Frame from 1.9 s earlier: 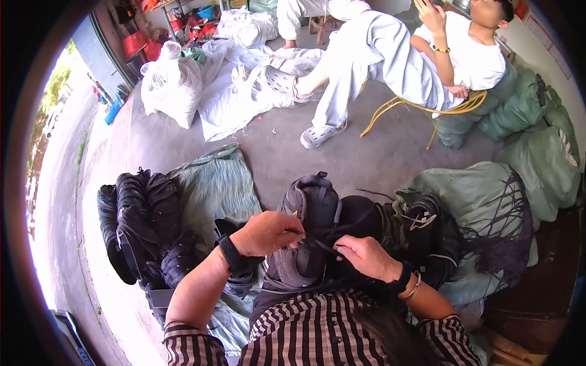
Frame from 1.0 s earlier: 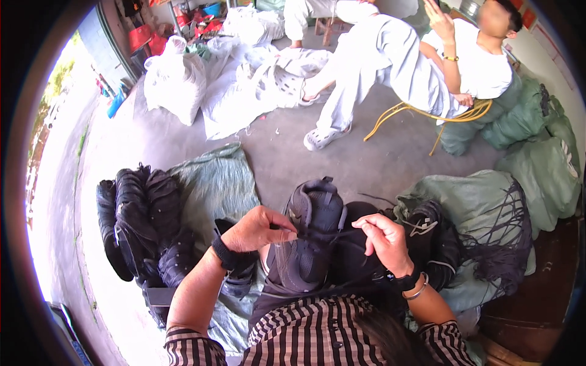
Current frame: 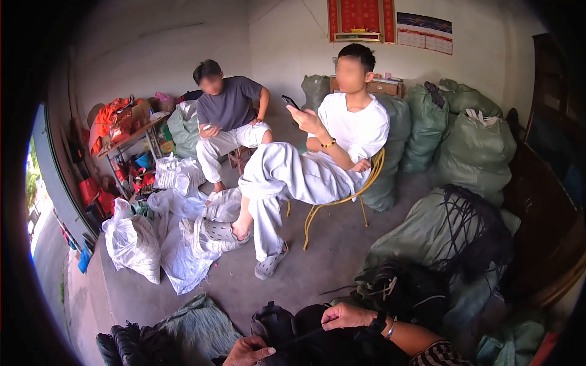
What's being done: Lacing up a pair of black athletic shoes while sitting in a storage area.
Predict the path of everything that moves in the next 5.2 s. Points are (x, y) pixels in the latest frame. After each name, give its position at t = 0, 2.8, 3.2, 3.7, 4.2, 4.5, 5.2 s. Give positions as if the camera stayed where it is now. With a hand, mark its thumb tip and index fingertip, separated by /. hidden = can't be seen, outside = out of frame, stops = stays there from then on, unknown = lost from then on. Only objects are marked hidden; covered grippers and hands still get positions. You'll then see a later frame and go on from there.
black athletic shoe: (274, 331) (276, 343) stops
black shoelace: (293, 340) (275, 339) (274, 343) (283, 345) stops
left hand: (273, 350)/(270, 353) (196, 319)/(199, 321) (172, 328)/(175, 331) (168, 334)/(169, 332) (188, 346)/(196, 350) (216, 350)/(222, 349) (257, 341)/(260, 341)
right hand: (324, 327)/(324, 327) (312, 348)/(312, 343) (295, 347)/(298, 344) (309, 331)/(309, 331) (341, 319)/(341, 323) (353, 309)/(352, 309) (305, 329)/(303, 328)

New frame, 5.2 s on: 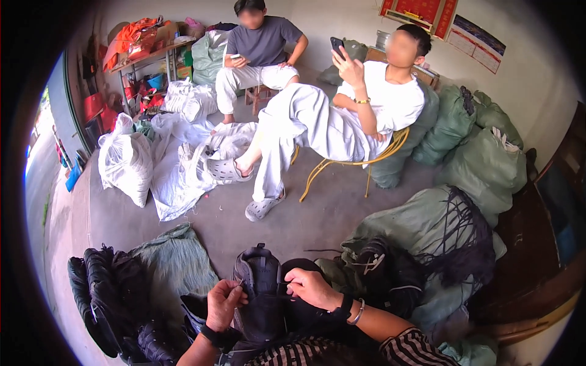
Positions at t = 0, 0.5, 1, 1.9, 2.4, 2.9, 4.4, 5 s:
black shoelace: (264, 295) (263, 294) (260, 299) (260, 293) (259, 292) (255, 286) (265, 281) (266, 285)
left hand: (236, 286)/(239, 286) (239, 288)/(241, 292) (236, 292)/(237, 297) (242, 285)/(241, 291) (244, 290)/(245, 280) (252, 294)/(243, 286) (255, 282)/(258, 279) (258, 286)/(261, 283)
right hand: (289, 283)/(287, 281) (288, 289)/(291, 290) (282, 289)/(287, 288) (284, 286)/(284, 285) (278, 292)/(276, 285) (274, 288)/(271, 286) (275, 269)/(270, 274) (276, 284)/(266, 278)

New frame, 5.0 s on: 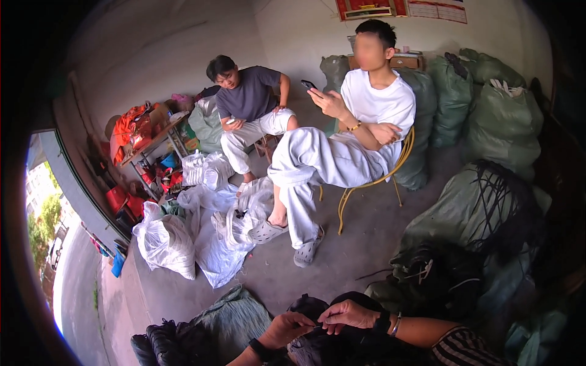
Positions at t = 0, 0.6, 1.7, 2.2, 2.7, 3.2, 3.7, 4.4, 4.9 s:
black shoelace: (319, 326) (318, 328) (321, 330) (326, 327) (322, 335) (323, 335) (326, 334) (338, 326) (328, 327)
right hand: (328, 323)/(318, 319) (328, 318)/(317, 319) (328, 319)/(322, 319) (355, 276)/(350, 280) (337, 322)/(338, 324) (337, 323)/(338, 325) (336, 323)/(336, 325) (349, 305)/(347, 305) (333, 310)/(331, 310)

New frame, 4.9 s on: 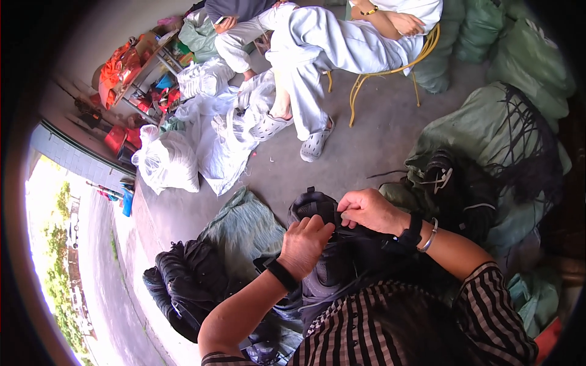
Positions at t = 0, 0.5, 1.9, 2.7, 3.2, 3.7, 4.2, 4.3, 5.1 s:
black shoelace: (337, 232) (330, 240) (327, 242) (330, 236) (327, 241) (331, 239) (330, 239) (328, 238) (314, 237)
left hand: (327, 238)/(329, 230) (356, 264)/(360, 260) (312, 233)/(307, 232) (312, 234)/(309, 232) (315, 234)/(313, 233) (311, 237)/(307, 233) (287, 240)/(286, 232) (286, 248)/(282, 244) (146, 271)/(151, 264)
right hand: (343, 211)/(340, 211) (333, 224)/(336, 222) (333, 224)/(335, 222) (331, 204)/(333, 202) (333, 240)/(341, 233) (355, 247)/(355, 240) (374, 251)/(378, 247) (382, 240)/(384, 237) (464, 148)/(467, 166)

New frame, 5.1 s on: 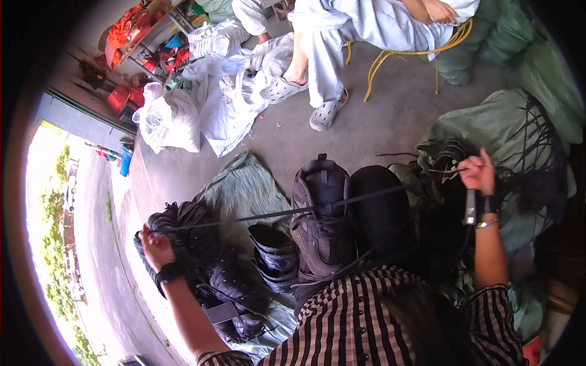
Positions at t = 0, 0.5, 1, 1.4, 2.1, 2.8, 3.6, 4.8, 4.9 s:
black shoelace: (322, 207) (331, 211) (330, 215) (339, 211) (342, 205) (336, 200) (337, 210) (331, 209) (332, 207)
left hand: (138, 230)/(144, 223) (311, 220)/(312, 208) (306, 221)/(300, 218) (328, 213)/(328, 207) (317, 215)/(313, 210) (313, 216)/(307, 204) (310, 212)/(304, 211) (301, 205)/(299, 198) (293, 202)/(291, 197)
right hand: (482, 146)/(482, 164) (365, 211)/(363, 203) (360, 226)/(359, 220) (355, 204)/(357, 198) (396, 188)/(398, 188) (526, 147)/(517, 102) (363, 223)/(367, 214) (370, 180)/(367, 178) (367, 194)/(367, 189)

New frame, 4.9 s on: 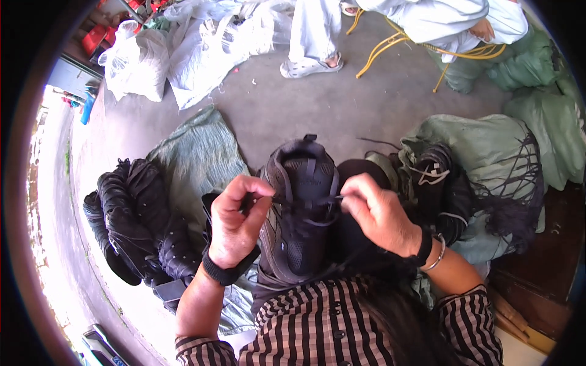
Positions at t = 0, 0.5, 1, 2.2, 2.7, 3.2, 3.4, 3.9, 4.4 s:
left hand: (259, 197)/(258, 192) (246, 211)/(248, 205) (282, 218)/(270, 204) (263, 213)/(253, 204) (199, 196)/(196, 194) (204, 209)/(201, 207) (231, 209)/(228, 199) (288, 213)/(277, 207) (258, 200)/(258, 182)
right hand: (352, 200)/(353, 194) (411, 193)/(408, 188) (330, 224)/(331, 217) (335, 224)/(334, 221) (347, 214)/(348, 198) (378, 221)/(380, 218) (402, 202)/(403, 195) (334, 214)/(340, 211) (348, 202)/(349, 197)

